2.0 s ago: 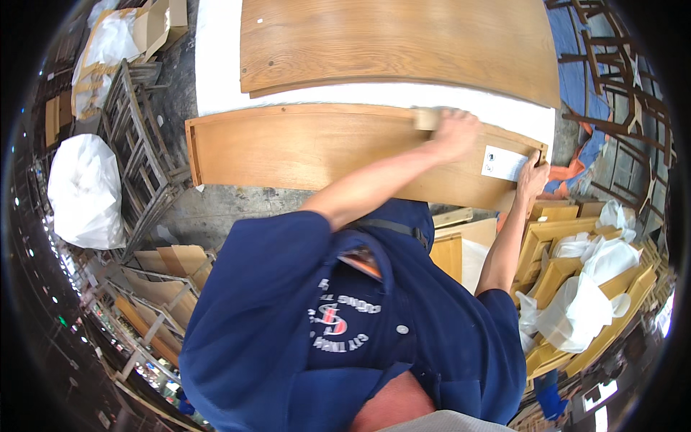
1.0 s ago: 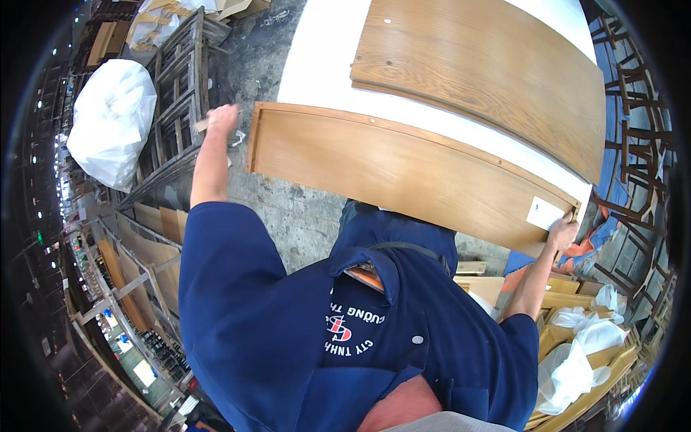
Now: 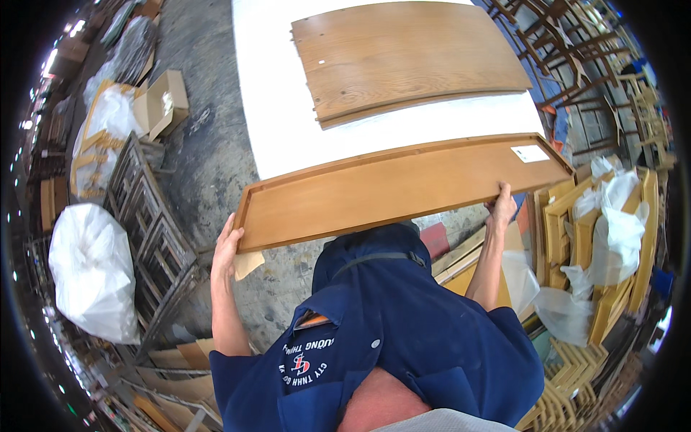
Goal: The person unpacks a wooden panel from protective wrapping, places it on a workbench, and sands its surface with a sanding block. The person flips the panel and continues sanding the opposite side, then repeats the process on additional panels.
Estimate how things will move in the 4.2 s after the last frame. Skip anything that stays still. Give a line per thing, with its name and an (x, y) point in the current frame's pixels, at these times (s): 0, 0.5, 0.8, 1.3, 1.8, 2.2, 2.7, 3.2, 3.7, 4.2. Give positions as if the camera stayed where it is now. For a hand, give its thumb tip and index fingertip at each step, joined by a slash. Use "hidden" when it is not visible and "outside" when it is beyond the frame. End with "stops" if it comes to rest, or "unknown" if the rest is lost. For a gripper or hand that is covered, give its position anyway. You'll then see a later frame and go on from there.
long narrow wooden panel: (408, 186) (409, 178) (408, 185) (406, 192) (407, 174) (398, 128) (389, 121) (382, 128) stops
tan sanding pad: (248, 264) (235, 257) (240, 263) (235, 262) (218, 241) (224, 216) (267, 250) (267, 263) (227, 203) (229, 239)
stack of wide wooden panels: (410, 56) (410, 56) (412, 55) (401, 32) (395, 21) stops
left hand: (241, 232)/(236, 217) (233, 226)/(232, 208) (234, 231)/(232, 212) (231, 229)/(230, 213) (226, 202)/(224, 196) (216, 196)/(219, 194) (252, 234)/(255, 234) (247, 254)/(249, 253) (222, 207)/(217, 195) (222, 240)/(219, 234)
right hand: (503, 181)/(497, 185) (463, 92)/(463, 108) (442, 80)/(450, 100) (420, 48)/(429, 66) (445, 184)/(449, 163) (413, 92)/(436, 94) (389, 75)/(408, 81) (361, 113)/(363, 92) (334, 124)/(332, 106) (274, 172)/(270, 149)

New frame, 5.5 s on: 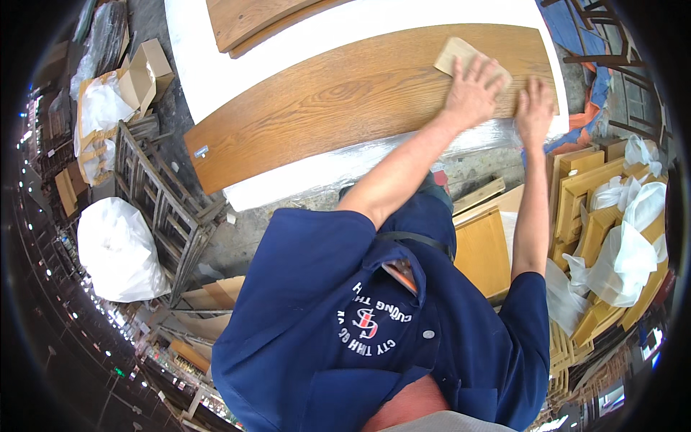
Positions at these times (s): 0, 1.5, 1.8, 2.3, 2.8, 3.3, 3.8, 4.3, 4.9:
long narrow wooden panel: (362, 92) (363, 90) (369, 87) (373, 78) (364, 76) (383, 80) (362, 63) stops
tan sanding pad: (469, 63) (210, 159) (386, 75) (320, 140) (518, 71) (259, 122) (538, 50) (354, 130) (317, 253)
left hand: (479, 92)/(484, 71) (227, 141)/(217, 131) (428, 87)/(415, 64) (356, 125)/(339, 109) (543, 94)/(541, 74) (282, 89)/(267, 81) (552, 82)/(559, 68) (377, 145)/(379, 116) (319, 253)/(309, 250)
right hand: (522, 92)/(532, 77) (568, 96)/(560, 93) (560, 91)/(547, 89) (556, 84)/(541, 86) (565, 82)/(541, 82) (553, 96)/(544, 85) (562, 126)/(549, 118) (513, 117)/(514, 87) (293, 152)/(269, 136)

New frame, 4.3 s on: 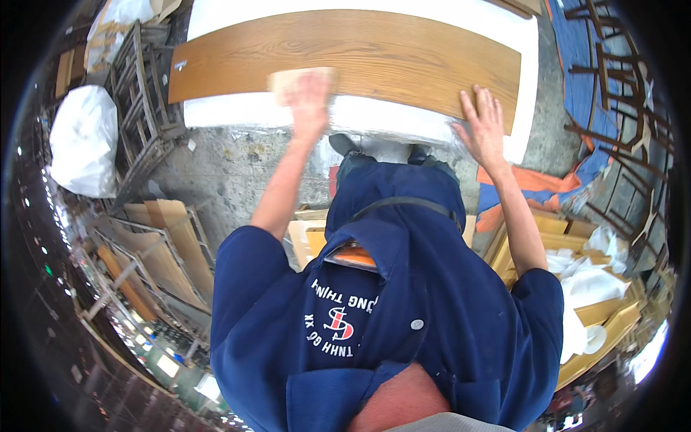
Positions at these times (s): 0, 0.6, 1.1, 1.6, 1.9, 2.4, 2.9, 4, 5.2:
long narrow wooden panel: (348, 52) (348, 52) (348, 52) (348, 52) (348, 52) (348, 52) (346, 43) (310, 19) (340, 28)
tan sanding pad: (299, 83) (238, 189) (195, 134) (174, 100) (181, 91) (190, 87) (199, 87) (134, 69) (482, 19)
left hand: (316, 103)/(325, 77) (239, 190)/(232, 184) (177, 141)/(189, 140) (167, 111)/(176, 106) (175, 102)/(187, 97) (182, 95)/(194, 90) (185, 83)/(197, 81) (153, 50)/(151, 37) (529, 64)/(536, 41)
right hand: (458, 121)/(467, 92) (247, 88)/(234, 68) (366, 26)/(375, 9) (258, 37)/(264, 18) (193, 55)/(194, 41) (187, 81)/(186, 72) (315, 96)/(305, 58) (300, 20)/(275, 4) (522, 66)/(529, 59)

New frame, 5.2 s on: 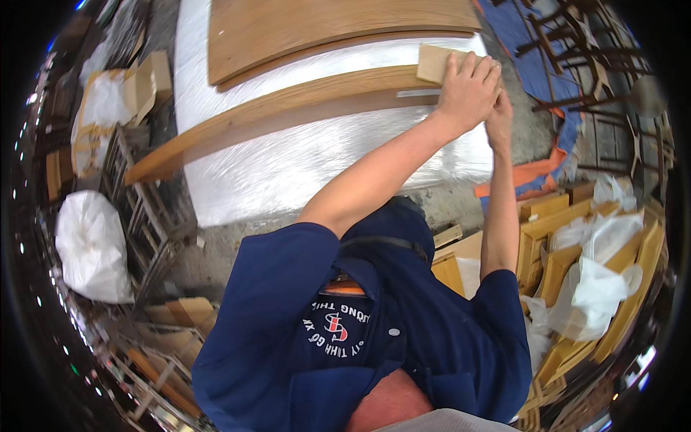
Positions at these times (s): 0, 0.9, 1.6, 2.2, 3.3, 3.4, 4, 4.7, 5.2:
long narrow wooden panel: (315, 103) (265, 139) (306, 139) (298, 133) (326, 132) (325, 132) (328, 129) (320, 156) (293, 159)
tan sanding pad: (443, 65) (139, 189) (220, 190) (201, 197) (213, 270) (212, 272) (193, 259) (153, 211) (133, 168)
left hand: (491, 89)/(490, 66) (131, 199)/(141, 192) (192, 182)/(198, 182) (176, 207)/(179, 193) (194, 264)/(209, 267) (193, 267)/(207, 269) (177, 254)/(190, 255) (141, 199)/(150, 206) (125, 153)/(132, 159)
right hand: (485, 90)/(487, 79) (356, 132)/(345, 113) (382, 174)/(362, 148) (376, 149)/(352, 126) (284, 128)/(289, 118) (267, 129)/(274, 122) (212, 138)/(225, 136) (210, 154)/(212, 151) (217, 160)/(220, 156)

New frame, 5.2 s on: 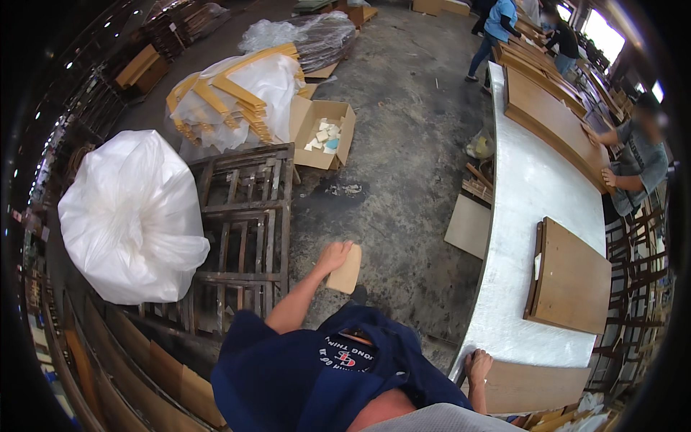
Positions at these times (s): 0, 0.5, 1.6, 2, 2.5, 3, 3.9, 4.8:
long narrow wooden panel: (529, 387) (525, 386) (508, 390) (522, 385) (522, 387) (521, 387) (517, 385) (509, 384)
tan sanding pad: (344, 269) (412, 289) (472, 352) (469, 349) (462, 343) (461, 343) (455, 342) (475, 301)
left hand: (352, 241)/(344, 252) (428, 280)/(423, 279) (474, 355)/(464, 351) (479, 354)/(468, 348) (477, 349)/(466, 345) (474, 350)/(465, 344) (475, 345)/(465, 346) (476, 302)/(475, 297)
right hand: (469, 356)/(475, 355) (467, 361)/(472, 359) (455, 402)/(451, 410) (454, 397)/(452, 409) (457, 397)/(454, 409) (457, 398)/(455, 410) (455, 396)/(453, 409) (533, 382)/(539, 389)

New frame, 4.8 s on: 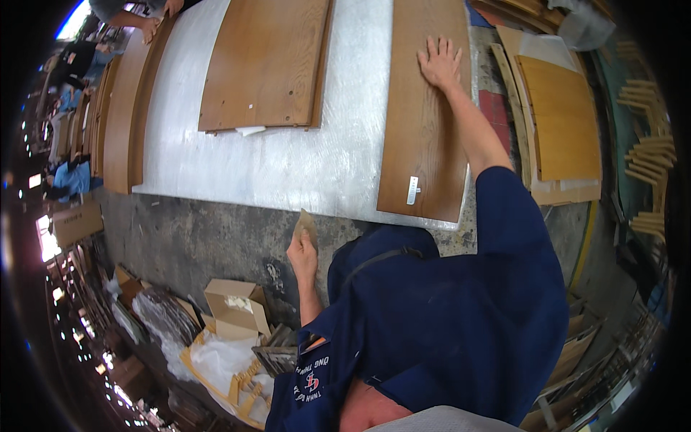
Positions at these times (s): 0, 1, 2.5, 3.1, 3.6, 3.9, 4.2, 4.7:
long narrow wooden panel: (426, 92) (424, 75) (425, 67) stops
tan sanding pad: (306, 229) (399, 12) (264, 257) (215, 238) (190, 188) (193, 171) (180, 180) (200, 125)
left hand: (305, 231)/(303, 225) (441, 20)/(446, 9) (264, 265)/(263, 254) (214, 243)/(217, 237) (186, 192)/(191, 188) (187, 175)/(194, 171) (177, 182)/(182, 181) (199, 144)/(200, 128)
right hand: (421, 54)/(432, 37) (464, 69)/(471, 60) (314, 142)/(323, 117) (235, 140)/(232, 118) (270, 138)/(267, 111) (215, 149)/(217, 123) (232, 132)/(231, 113) (276, 72)/(285, 53)

